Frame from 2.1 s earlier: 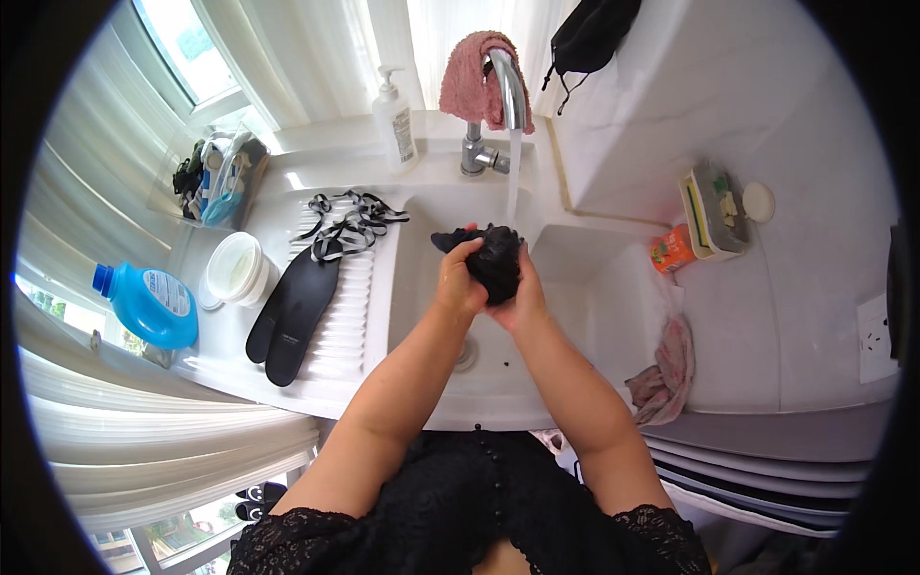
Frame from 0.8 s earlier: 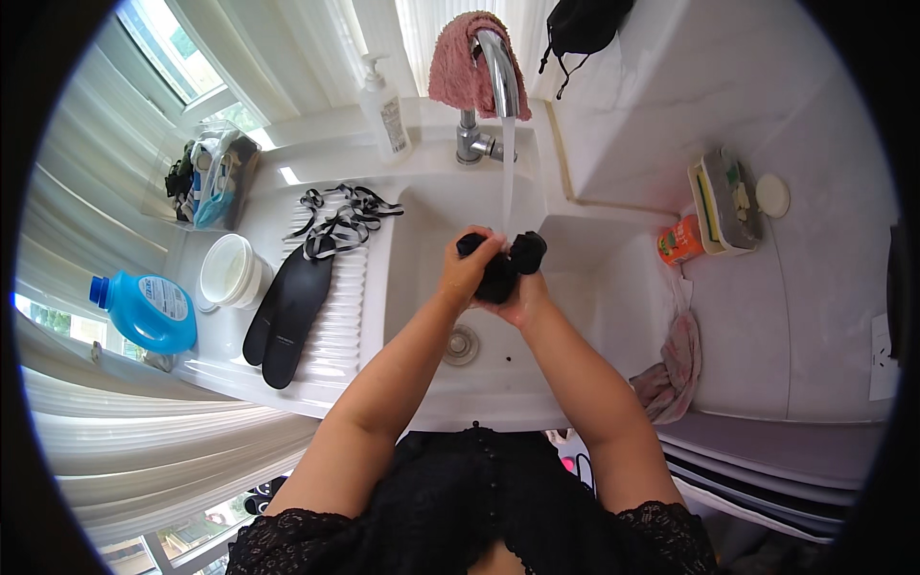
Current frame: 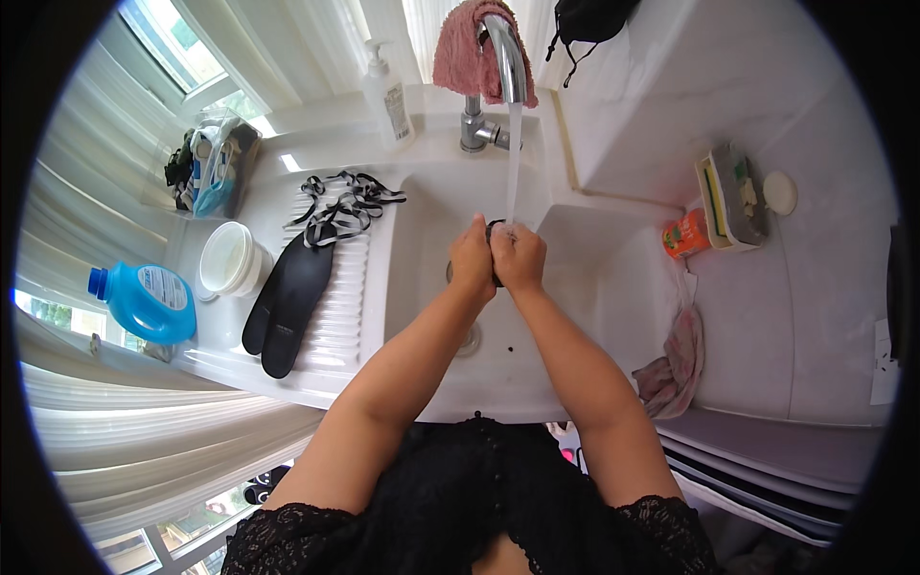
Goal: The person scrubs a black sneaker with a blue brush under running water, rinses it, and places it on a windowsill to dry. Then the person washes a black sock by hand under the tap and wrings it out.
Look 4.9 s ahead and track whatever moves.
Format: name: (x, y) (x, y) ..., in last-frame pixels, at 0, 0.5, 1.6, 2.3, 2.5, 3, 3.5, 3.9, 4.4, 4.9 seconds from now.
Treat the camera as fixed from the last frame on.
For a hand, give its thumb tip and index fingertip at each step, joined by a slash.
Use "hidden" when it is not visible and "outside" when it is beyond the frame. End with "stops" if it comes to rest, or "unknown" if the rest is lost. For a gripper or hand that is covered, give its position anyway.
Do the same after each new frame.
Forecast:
black sock: (494, 252) (493, 251) (504, 248) (488, 241) (489, 254) (488, 249) (485, 256) (472, 265) (500, 270) (492, 250)
left hand: (476, 214)/(491, 226) (467, 205)/(491, 216) (499, 207)/(488, 229) (439, 208)/(463, 212) (460, 207)/(477, 219) (454, 212)/(476, 222) (460, 216)/(489, 233) (478, 238)/(486, 242) (483, 242)/(494, 246) (460, 207)/(493, 210)
right hand: (498, 225)/(500, 239) (500, 220)/(508, 204) (517, 211)/(507, 223) (514, 234)/(507, 231) (507, 233)/(501, 238) (502, 236)/(501, 239) (498, 231)/(505, 232) (477, 260)/(491, 261) (510, 224)/(515, 236) (499, 225)/(502, 213)

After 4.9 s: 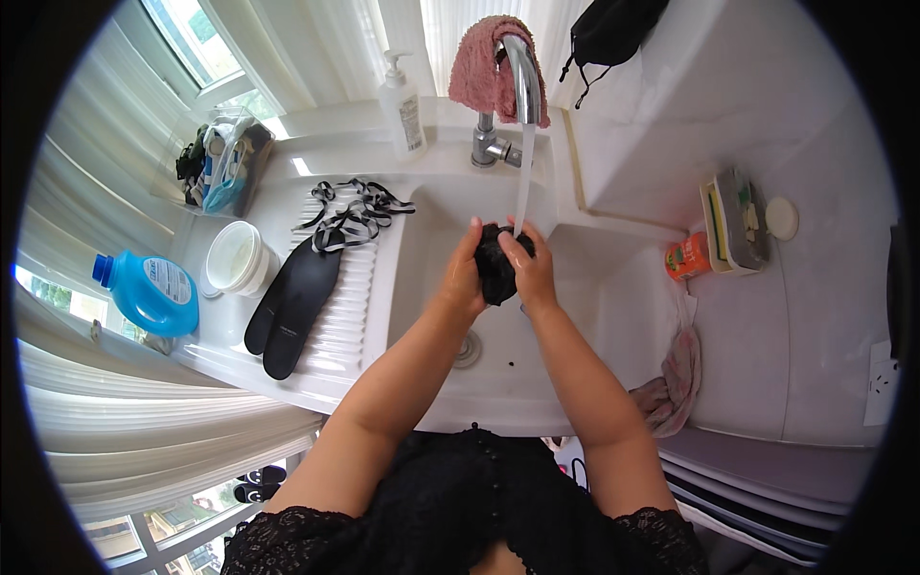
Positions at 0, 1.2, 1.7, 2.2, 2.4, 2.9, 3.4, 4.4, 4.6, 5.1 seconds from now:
black sock: (496, 264) (509, 267) (487, 268) (488, 249) (476, 252) (490, 265) (497, 253) (512, 227) (517, 236) (500, 244)
left hand: (467, 221)/(499, 226) (504, 227)/(495, 241) (456, 220)/(477, 237) (433, 212)/(453, 226) (424, 216)/(436, 227) (496, 264)/(495, 261) (487, 238)/(484, 242) (499, 245)/(495, 236) (490, 243)/(482, 230) (505, 255)/(483, 222)
right hand: (504, 240)/(508, 228) (518, 227)/(506, 238) (515, 246)/(520, 232) (522, 208)/(514, 204) (538, 235)/(525, 203) (528, 198)/(534, 210) (542, 160)/(530, 168) (536, 180)/(533, 190) (538, 168)/(531, 184) (526, 162)/(512, 176)

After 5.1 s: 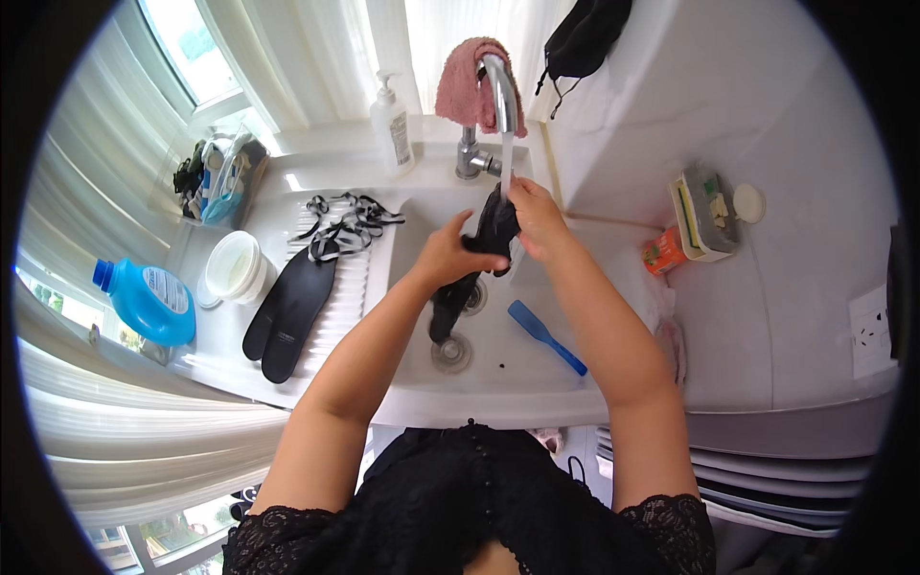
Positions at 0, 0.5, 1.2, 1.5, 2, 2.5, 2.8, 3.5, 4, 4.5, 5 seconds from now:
black sock: (486, 247) (471, 246) (494, 236) (506, 237) (515, 241) (529, 225) (522, 241) (511, 242) (510, 233) (516, 215) (499, 240)
left hand: (491, 258)/(469, 228) (454, 189)/(465, 197) (457, 216)/(455, 209) (491, 253)/(480, 243) (502, 249)/(496, 228) (471, 264)/(464, 241) (506, 255)/(500, 236) (477, 197)/(481, 192) (482, 243)/(484, 231) (481, 269)/(481, 264) (505, 269)/(502, 246)
right hand: (507, 169)/(495, 183) (483, 220)/(497, 221) (502, 168)/(511, 195) (502, 167)/(509, 181) (504, 173)/(503, 181) (524, 164)/(519, 173) (507, 185)/(506, 188) (518, 202)/(511, 191) (510, 184)/(508, 188) (532, 150)/(525, 156) (478, 190)/(489, 189)

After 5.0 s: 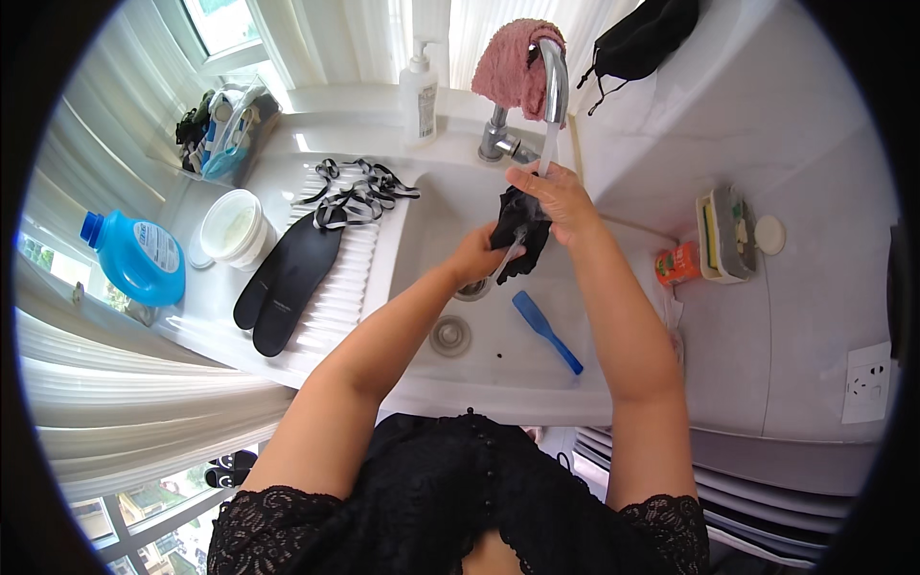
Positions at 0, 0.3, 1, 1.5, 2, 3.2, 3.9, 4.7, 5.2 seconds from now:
black sock: (520, 230) (503, 238) (507, 255) (503, 271) (507, 246) (506, 259) (501, 247) (530, 279) (516, 267)
left hand: (520, 260)/(519, 236) (459, 211)/(472, 240) (510, 212)/(525, 239) (527, 289)/(527, 275) (518, 269)/(511, 248) (510, 256)/(528, 270) (508, 278)/(503, 271) (546, 334)/(533, 309) (529, 291)/(515, 279)
right hand: (511, 177)/(519, 178) (510, 214)/(520, 211) (518, 216)/(511, 219) (486, 221)/(495, 242) (499, 209)/(501, 227) (514, 230)/(493, 209) (482, 221)/(495, 232) (486, 256)/(517, 271) (502, 226)/(518, 251)

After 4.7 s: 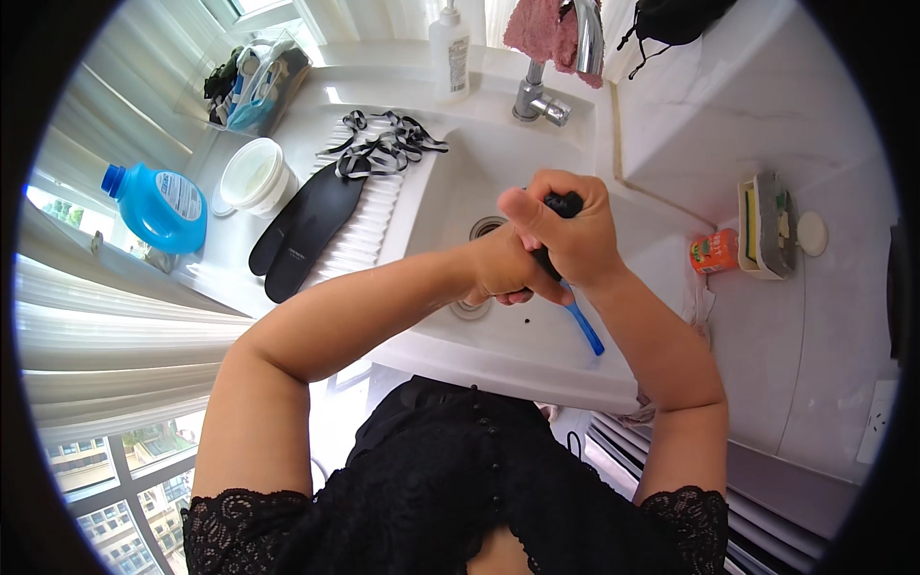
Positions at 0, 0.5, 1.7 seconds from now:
black sock: (551, 237) (541, 228) (295, 313)
left hand: (564, 302)/(553, 273) (554, 257)/(541, 243) (216, 323)/(260, 277)
right hand: (501, 205)/(536, 225) (527, 181)/(543, 209) (332, 307)/(326, 253)

